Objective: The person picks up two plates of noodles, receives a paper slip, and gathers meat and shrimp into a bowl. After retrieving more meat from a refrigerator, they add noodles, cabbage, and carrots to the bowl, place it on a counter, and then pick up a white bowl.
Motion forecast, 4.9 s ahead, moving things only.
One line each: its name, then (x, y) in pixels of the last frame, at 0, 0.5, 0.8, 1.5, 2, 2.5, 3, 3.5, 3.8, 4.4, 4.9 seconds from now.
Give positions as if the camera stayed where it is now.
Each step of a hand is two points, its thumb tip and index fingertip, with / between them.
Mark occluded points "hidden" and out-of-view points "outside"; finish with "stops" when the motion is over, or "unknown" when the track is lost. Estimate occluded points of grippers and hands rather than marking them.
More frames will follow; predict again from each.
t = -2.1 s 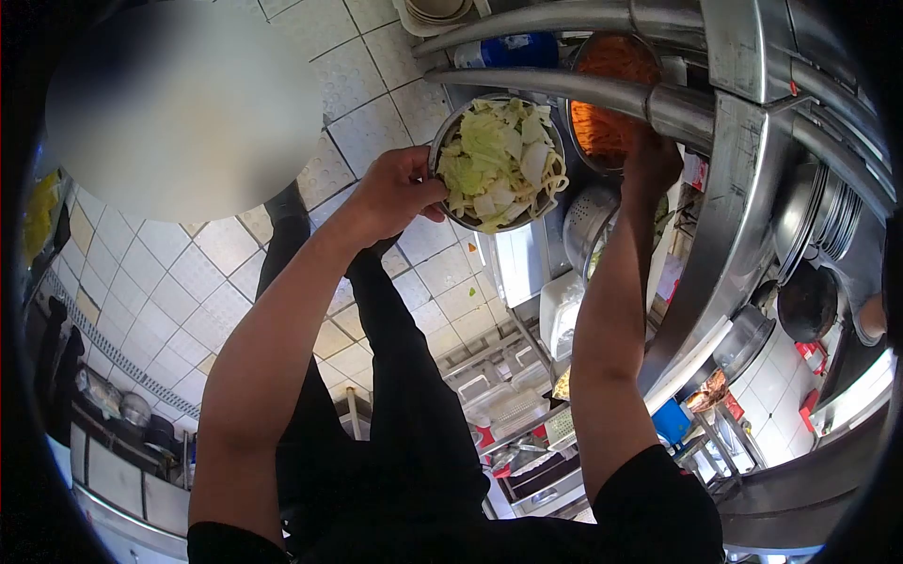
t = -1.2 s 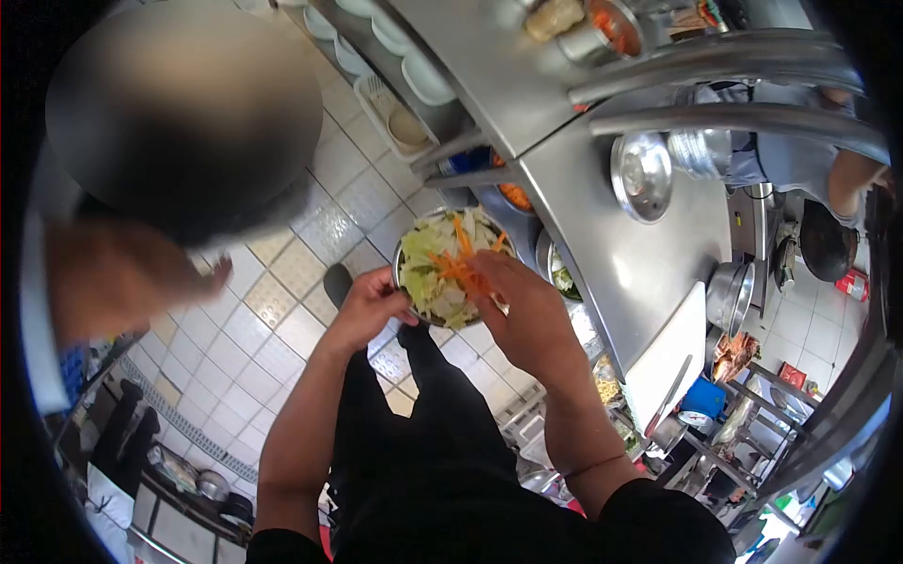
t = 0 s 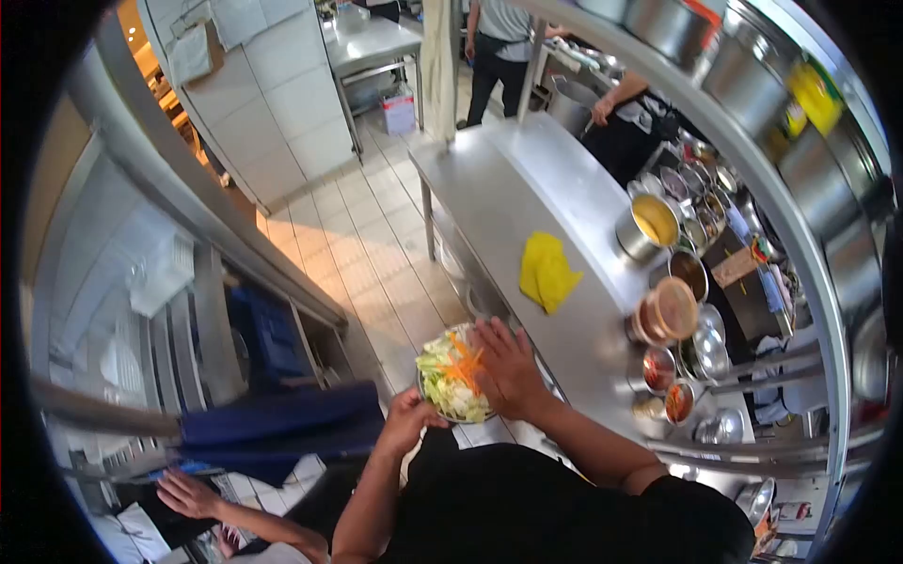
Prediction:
metal bowl: (460, 374) (344, 187) (301, 132) (315, 66) (353, 40) (373, 32) stops
handful of shredded carrots: (461, 367) (345, 174) (303, 118) (318, 55) (356, 29) (376, 23) stops
long beige towel: (439, 70) (439, 70) (439, 70) (494, 38) (530, 22) (547, 101) (487, 111) (481, 77) (460, 72) (477, 107) (485, 87)
left hand: (435, 403)/(440, 396) (341, 249)/(348, 245) (294, 193)/(298, 188) (300, 99)/(302, 99) (341, 69)/(341, 68) (364, 55)/(364, 55) (370, 48)/(371, 52) (390, 54)/(391, 57) (418, 50)/(422, 52) (410, 64)/(418, 66) outside
right hand: (482, 369)/(481, 333) (484, 170)/(493, 153) (419, 37)/(435, 18) (474, 18)/(488, 21) outside/(532, 7) (533, 70)/(535, 96) (484, 100)/(479, 124) (470, 74)/(476, 92) (433, 89)/(445, 103) (424, 136)/(432, 143) (375, 203)/(372, 205)

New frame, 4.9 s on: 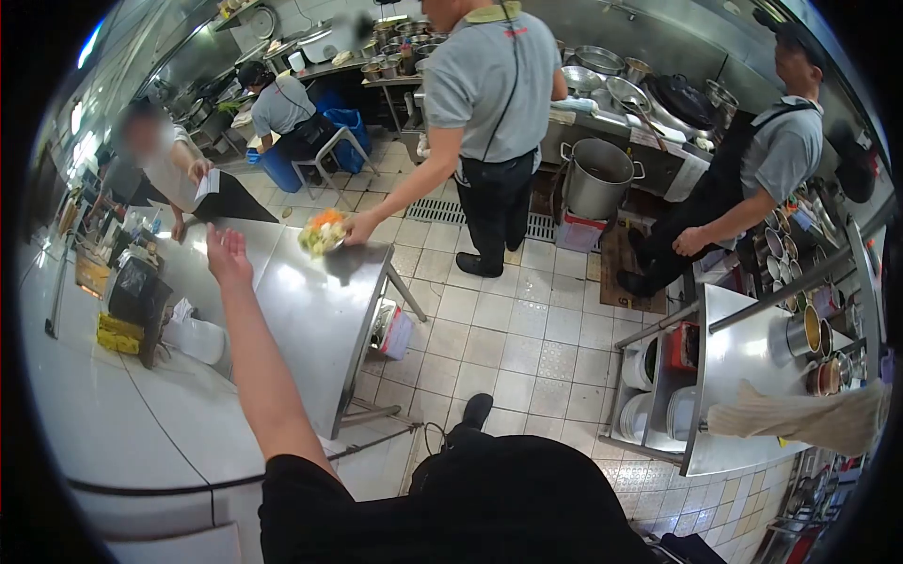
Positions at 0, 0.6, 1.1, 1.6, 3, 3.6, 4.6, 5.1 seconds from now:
white paper slip: (207, 183) (207, 190) (398, 262) (671, 531) (805, 479) (874, 375) hidden hidden
left hand: (212, 225)/(224, 226) (191, 216)/(195, 215) (343, 251)/(347, 247) (676, 523)/(678, 519) (832, 467)/(830, 473) (840, 449)/(837, 430) (810, 463)/(808, 457) (768, 482)/(767, 476)
right hand: (626, 503)/(622, 506) (620, 488)/(616, 491) (632, 473)/(628, 473) (663, 542)/(661, 535) (808, 493)/(808, 493) unknown

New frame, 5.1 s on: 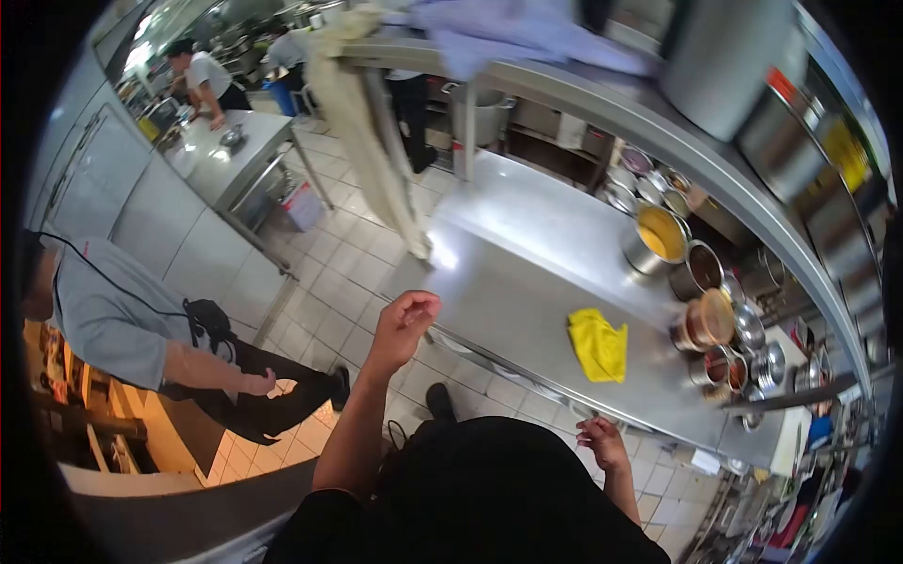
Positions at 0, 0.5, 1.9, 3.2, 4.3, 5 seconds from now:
metal bowl: (231, 137) (231, 137) (231, 137) (215, 147) hidden hidden
left hand: (432, 311)/(433, 301) (223, 254)/(219, 240) (246, 121)/(242, 120) (221, 154)/(212, 159) (251, 89)/(252, 88) (260, 107)/(261, 109)
right hand: (587, 420)/(584, 425) (389, 286)/(386, 284) (355, 103)/(358, 106) (406, 97)/(409, 100) (319, 85)/(319, 88) (325, 110)/(327, 112)

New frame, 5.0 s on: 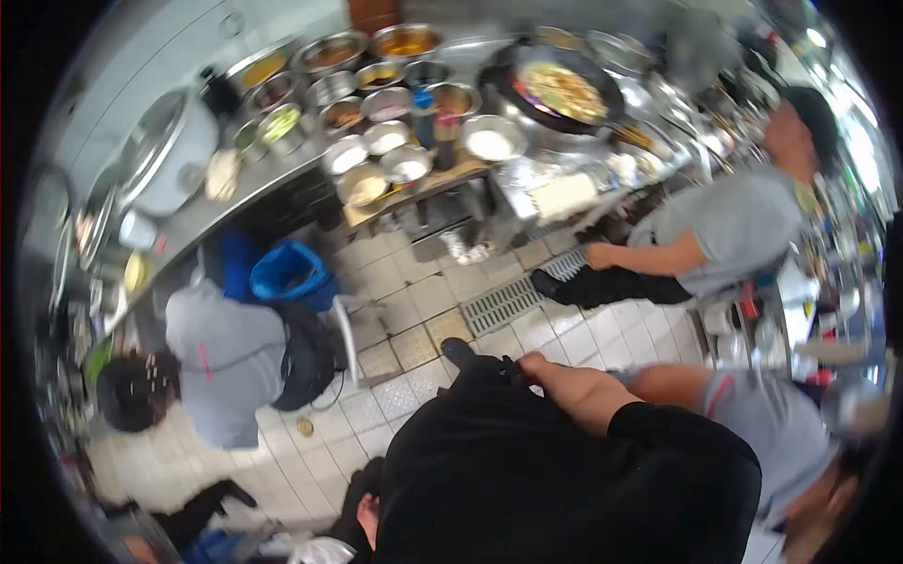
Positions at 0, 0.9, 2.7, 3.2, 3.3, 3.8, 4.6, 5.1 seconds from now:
left hand: (369, 496)/(370, 493) outside (149, 495)/(150, 492) (122, 492)/(126, 493) (120, 493)/(124, 494) (117, 513)/(120, 514) (159, 562)/outside (155, 559)/(158, 563)
right hand: (519, 372)/(518, 370) (307, 487)/(309, 482) (165, 403)/(166, 401) (106, 429)/(108, 429) (105, 432)/(107, 431) (120, 425)/(121, 424) unknown

